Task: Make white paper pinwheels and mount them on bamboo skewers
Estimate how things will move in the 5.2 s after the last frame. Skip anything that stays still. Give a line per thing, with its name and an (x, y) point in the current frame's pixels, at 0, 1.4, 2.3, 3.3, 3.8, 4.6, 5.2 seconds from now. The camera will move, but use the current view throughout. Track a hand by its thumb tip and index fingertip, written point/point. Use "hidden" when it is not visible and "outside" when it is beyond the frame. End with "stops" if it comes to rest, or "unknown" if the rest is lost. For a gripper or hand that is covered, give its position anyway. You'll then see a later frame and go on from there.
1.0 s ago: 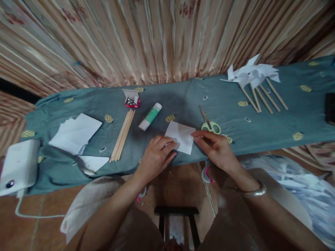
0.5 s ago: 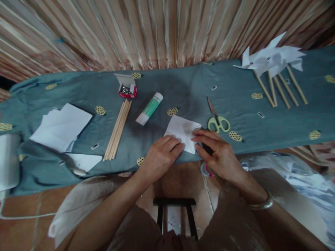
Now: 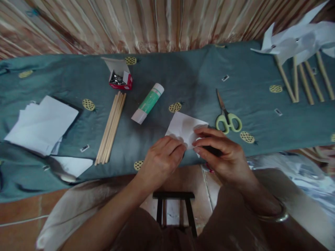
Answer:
left hand: (184, 152)/(187, 149) (186, 150)/(190, 147) (186, 151)/(191, 146) (185, 151)/(189, 148) (180, 147)/(183, 143) (172, 138)/(175, 135) (177, 139)/(177, 141)
right hand: (197, 148)/(193, 148) (192, 139)/(189, 141) (193, 141)/(187, 139) (205, 133)/(198, 120) (204, 135)/(199, 124) (204, 138)/(198, 127) (200, 139)/(195, 126)

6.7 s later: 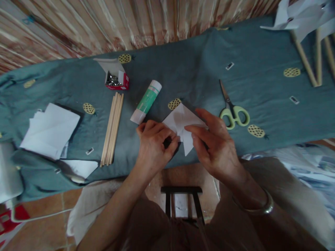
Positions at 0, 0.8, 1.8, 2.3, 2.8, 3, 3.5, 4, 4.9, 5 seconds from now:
white paper square with diagonal cuts: (183, 128) (182, 128) (181, 129) (181, 132) (181, 132) (180, 132) (180, 131) (181, 136) stops
left hand: (178, 137)/(174, 142) (178, 138)/(179, 137) (181, 141)/(183, 137) (181, 141)/(182, 138) (180, 142)/(181, 137) (191, 153)/(186, 140) (185, 151)/(185, 151) (179, 155)/(182, 155) (175, 155)/(178, 155) (175, 155)/(178, 155)
right hand: (196, 137)/(185, 130) (189, 141)/(179, 136) (194, 136)/(184, 127) (201, 128)/(195, 115) (199, 132)/(194, 121) (201, 134)/(195, 124) (199, 147)/(193, 133) (198, 152)/(193, 148) (196, 154)/(189, 150) (195, 153)/(189, 152)

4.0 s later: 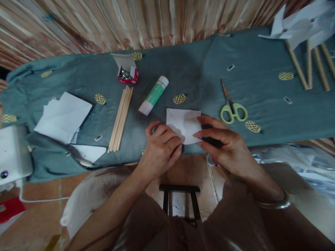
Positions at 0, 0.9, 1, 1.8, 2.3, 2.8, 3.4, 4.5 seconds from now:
right hand: (199, 142)/(194, 138) (197, 143)/(191, 140) (196, 142)/(191, 141) (189, 132)/(188, 135) (189, 132)/(187, 136) (188, 132)/(187, 135) (188, 133)/(184, 133) (189, 141)/(178, 130)

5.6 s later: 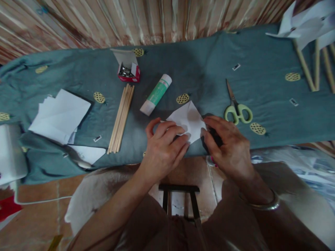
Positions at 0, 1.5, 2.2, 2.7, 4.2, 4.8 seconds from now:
white paper square with diagonal cuts: (188, 125) (191, 128) (196, 133) (194, 132) stops
left hand: (187, 142)/(189, 138) (193, 147)/(192, 144) (192, 152)/(193, 151) (192, 155)/(197, 149) stops
right hand: (206, 132)/(200, 121) (210, 144)/(203, 145) (209, 144)/(206, 147) (200, 138)/(197, 140) (198, 137)/(195, 137) (202, 144)/(191, 138)

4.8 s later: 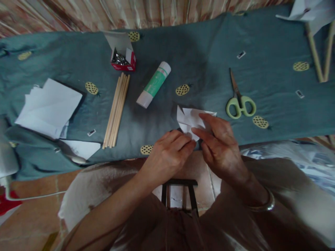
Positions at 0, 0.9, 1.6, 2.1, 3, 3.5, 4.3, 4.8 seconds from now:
white paper square with diagonal cuts: (194, 124) (193, 123) (195, 123) (196, 122) (200, 124) (199, 129) stops
green and white glue stick: (156, 83) (156, 83) (156, 83) (156, 83) (156, 83) (154, 83) (221, 101) (228, 111)
white glue stick cap: (144, 100) (144, 100) (144, 100) (144, 100) (144, 100) (142, 101) (171, 119) (152, 113)
left hand: (194, 149)/(195, 145) (193, 148)/(196, 145) (182, 139)/(184, 136) (179, 131)/(186, 125) (177, 127)/(185, 122) (147, 101)/(143, 88) (185, 120)/(185, 114) (161, 117)/(163, 101)
right hand: (202, 138)/(191, 132) (205, 138)/(192, 127) (207, 134)/(197, 127) (208, 133)/(195, 127) (212, 128)/(202, 131) (202, 117)/(195, 111) (230, 94)/(225, 109) (245, 98)/(239, 107)

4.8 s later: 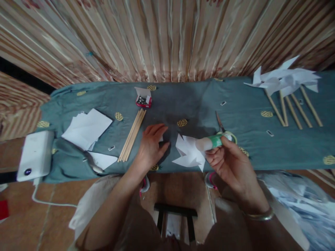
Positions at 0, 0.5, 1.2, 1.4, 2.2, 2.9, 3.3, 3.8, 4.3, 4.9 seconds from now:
green and white glue stick: (214, 142) (199, 144) (196, 146) (196, 147) (223, 140) (209, 143) (206, 144) stops
left hand: (167, 141)/(169, 130) (190, 152)/(187, 143) (189, 155)/(185, 146) (189, 156)/(186, 148) (186, 169)/(189, 159) (183, 165)/(186, 155) (187, 169)/(191, 159) stops
right hand: (221, 136)/(219, 141) (208, 143)/(205, 142) (214, 141)/(206, 146) (214, 141)/(207, 147) (213, 142)/(211, 145) (194, 150)/(197, 145) (191, 153)/(195, 148) (190, 154)/(194, 148) (191, 157)/(196, 153) (192, 154)/(196, 148)

